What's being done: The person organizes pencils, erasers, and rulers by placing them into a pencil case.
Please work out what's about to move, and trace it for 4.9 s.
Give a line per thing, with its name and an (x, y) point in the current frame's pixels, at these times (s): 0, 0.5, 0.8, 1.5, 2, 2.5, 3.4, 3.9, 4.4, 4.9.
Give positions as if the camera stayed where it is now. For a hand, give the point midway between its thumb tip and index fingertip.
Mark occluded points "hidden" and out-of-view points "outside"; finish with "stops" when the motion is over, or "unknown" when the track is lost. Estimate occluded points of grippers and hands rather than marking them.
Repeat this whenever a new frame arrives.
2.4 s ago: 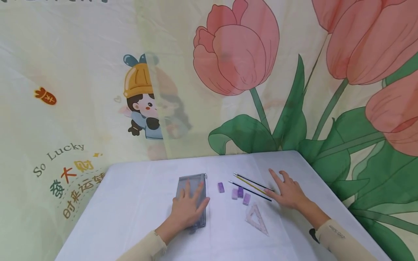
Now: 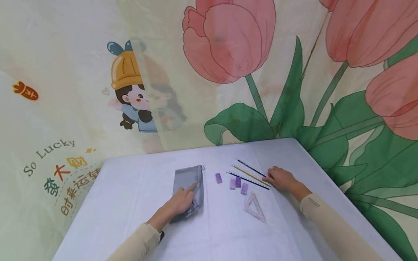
black pencil: (253, 169) (254, 168) (258, 164) (254, 164) (245, 165) (232, 174) (211, 186) (204, 188) (194, 187) (187, 187)
right hand: (266, 181) (266, 181) (268, 180) (263, 181) (254, 185) (242, 193) (221, 204) (212, 203) (202, 203) (190, 204)

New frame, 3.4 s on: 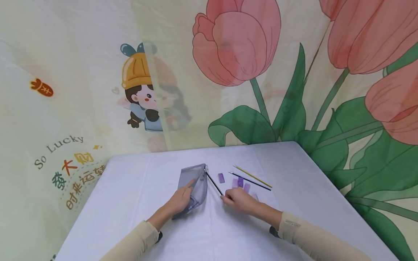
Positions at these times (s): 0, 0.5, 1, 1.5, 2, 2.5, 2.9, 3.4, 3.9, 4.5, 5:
black pencil: (215, 184) (208, 185) (198, 185) (192, 185) stops
right hand: (225, 202) (216, 201) (205, 200) (194, 202) (192, 200) (200, 190) (205, 192) (210, 194) (223, 190) (244, 182) (255, 179)

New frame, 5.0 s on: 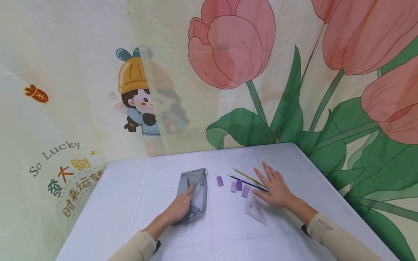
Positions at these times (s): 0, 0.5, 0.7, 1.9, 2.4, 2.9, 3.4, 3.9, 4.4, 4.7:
yellow pencil: (250, 178) (250, 178) (250, 178) (250, 176) (251, 176) (251, 176) (252, 174) (254, 169) (249, 167) (241, 170)
right hand: (253, 181) (258, 179) (260, 177) (262, 186) (263, 188) (263, 187) (265, 186) (266, 183) (260, 182) (252, 184)

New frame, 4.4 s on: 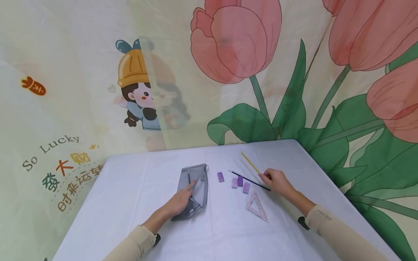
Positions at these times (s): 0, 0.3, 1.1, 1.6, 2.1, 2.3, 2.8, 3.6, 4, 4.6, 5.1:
yellow pencil: (252, 165) (244, 168) (222, 178) (215, 182) (208, 185) (204, 185) (198, 186) (191, 186) stops
right hand: (261, 179) (253, 181) (232, 193) (223, 198) (214, 198) (210, 197) (202, 197) (194, 200) (200, 195) (221, 185) (239, 180)

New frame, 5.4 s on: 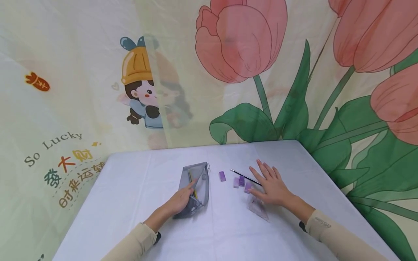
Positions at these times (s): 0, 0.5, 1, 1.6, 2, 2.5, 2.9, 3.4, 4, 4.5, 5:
dark blue pencil: (248, 178) (248, 178) (248, 178) (248, 178) (248, 178) (248, 177) (249, 176) (251, 176) (251, 173) (254, 167) (244, 168)
right hand: (249, 180) (258, 180) (263, 178) (264, 178) (262, 185) (261, 189) (261, 189) (262, 189) (262, 187) (263, 182) (252, 183)

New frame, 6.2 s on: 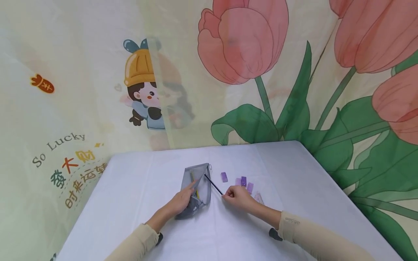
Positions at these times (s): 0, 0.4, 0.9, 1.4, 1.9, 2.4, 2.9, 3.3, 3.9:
dark blue pencil: (214, 186) (209, 185) (202, 186) (197, 186) stops
right hand: (223, 200) (214, 197) (205, 197) (198, 200) (204, 198) (216, 196) (234, 191) (248, 185) (258, 179)

